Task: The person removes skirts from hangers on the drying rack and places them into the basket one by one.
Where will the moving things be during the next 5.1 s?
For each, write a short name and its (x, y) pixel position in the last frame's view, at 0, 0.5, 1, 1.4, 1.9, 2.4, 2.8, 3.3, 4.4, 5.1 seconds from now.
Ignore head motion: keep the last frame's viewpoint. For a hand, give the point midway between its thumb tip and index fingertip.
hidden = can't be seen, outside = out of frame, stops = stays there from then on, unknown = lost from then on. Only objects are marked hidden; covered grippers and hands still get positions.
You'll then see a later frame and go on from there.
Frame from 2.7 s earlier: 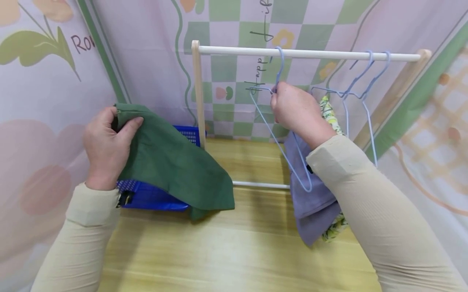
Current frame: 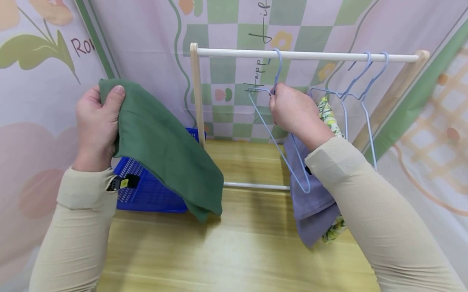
green skirt: (165, 149) (160, 140) (157, 135) (154, 131) (146, 132) (144, 131) (140, 133) (135, 131) (151, 136) (155, 130)
left hand: (132, 88) (129, 82) (125, 76) (114, 69) (101, 61) (90, 61) (91, 61) (97, 64) (146, 82) (141, 70)

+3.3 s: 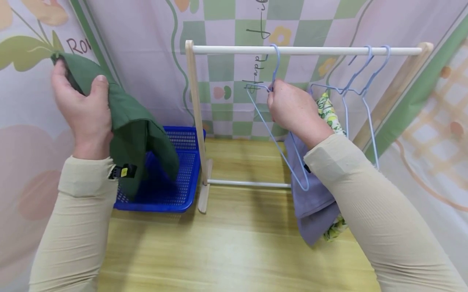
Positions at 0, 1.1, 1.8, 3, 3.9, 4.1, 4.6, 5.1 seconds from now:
green skirt: (132, 131) (148, 136) (152, 130) (134, 155) (153, 172) (157, 175) (161, 181) (167, 184)
left hand: (91, 64) (141, 81) (135, 69) (113, 103) (165, 133) (172, 142) (181, 158) (186, 167)

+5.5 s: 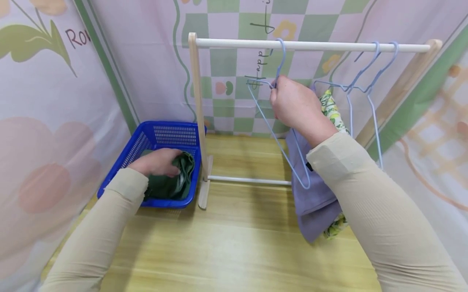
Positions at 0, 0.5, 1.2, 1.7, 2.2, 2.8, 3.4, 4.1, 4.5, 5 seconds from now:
green skirt: (168, 181) (169, 181) (169, 182) (170, 182) (170, 182) (170, 182) (170, 182) (153, 162) stops
left hand: (192, 161) (195, 162) (199, 164) (201, 165) (203, 167) (203, 167) (204, 166) (207, 162) (208, 153) (216, 145)

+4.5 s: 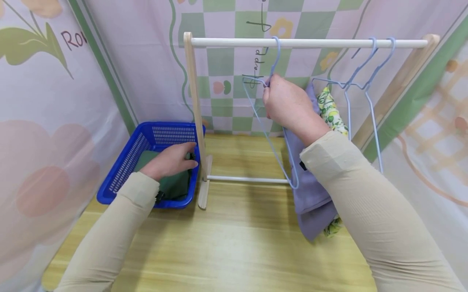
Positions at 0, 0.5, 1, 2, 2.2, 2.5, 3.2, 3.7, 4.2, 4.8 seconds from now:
light blue wire hanger: (274, 118) (272, 118) (267, 118) (260, 118) stops
left hand: (207, 153) (214, 144) (214, 133) stops
right hand: (277, 91) (276, 91) (271, 91) (265, 90) stops

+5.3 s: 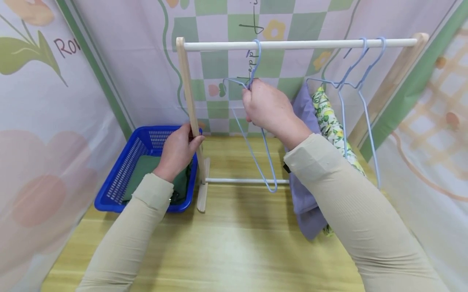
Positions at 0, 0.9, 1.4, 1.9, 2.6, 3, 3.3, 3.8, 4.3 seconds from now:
light blue wire hanger: (253, 120) (254, 119) (245, 120) (239, 121) (236, 121) stops
right hand: (256, 95) (260, 94) (253, 95) (247, 95) (243, 96) (241, 96) (239, 97) stops

